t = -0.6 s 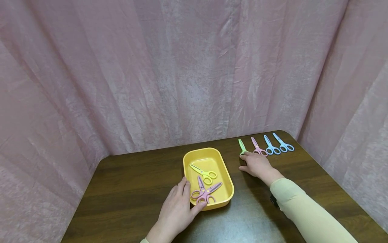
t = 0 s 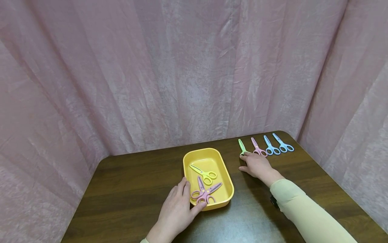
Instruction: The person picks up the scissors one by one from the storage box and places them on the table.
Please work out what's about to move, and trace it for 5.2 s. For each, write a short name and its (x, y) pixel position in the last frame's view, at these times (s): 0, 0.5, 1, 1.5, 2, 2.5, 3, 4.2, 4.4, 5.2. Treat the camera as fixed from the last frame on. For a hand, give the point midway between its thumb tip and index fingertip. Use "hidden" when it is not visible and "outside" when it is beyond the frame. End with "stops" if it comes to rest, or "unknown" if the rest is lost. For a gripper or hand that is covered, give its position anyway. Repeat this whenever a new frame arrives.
right hand: (238, 163) (238, 162) (238, 160) (235, 162) (231, 164) (227, 167) (223, 169) (207, 179) (206, 180) (201, 182)

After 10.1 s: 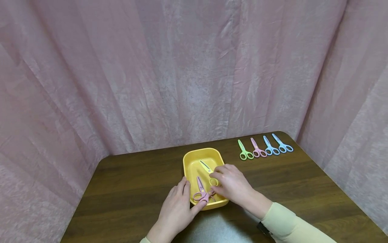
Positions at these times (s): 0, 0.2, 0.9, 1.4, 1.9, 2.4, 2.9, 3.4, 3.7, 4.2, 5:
yellow scissors: (211, 172) (213, 173) (224, 173) (234, 171) (241, 171) (243, 175) (245, 180) (244, 182) stops
right hand: (209, 181) (211, 181) (221, 182) (230, 180) (237, 179) (239, 182) (242, 188) (242, 191) (241, 193) (241, 193) (243, 204)

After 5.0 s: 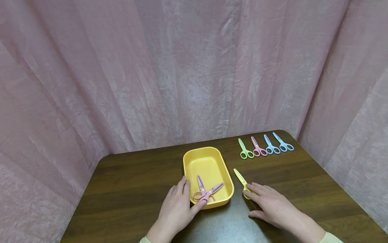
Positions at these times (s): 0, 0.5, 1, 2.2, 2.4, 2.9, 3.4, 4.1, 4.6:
yellow scissors: (244, 183) (245, 183) (245, 183) (240, 176) (239, 175) (238, 172) (235, 168) (232, 162) (231, 158)
right hand: (243, 204) (243, 205) (242, 204) (237, 193) (236, 192) (234, 187) (232, 182) (229, 175) (227, 171)

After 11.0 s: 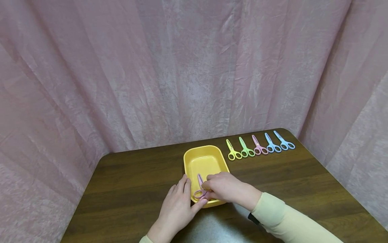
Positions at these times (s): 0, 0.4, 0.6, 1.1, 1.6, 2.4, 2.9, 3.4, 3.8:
purplish-pink scissors: (207, 192) (207, 192) (207, 191) (206, 186) (205, 180) (204, 175) stops
right hand: (205, 194) (204, 195) (204, 195) (203, 189) (205, 181) (198, 187) (198, 185) stops

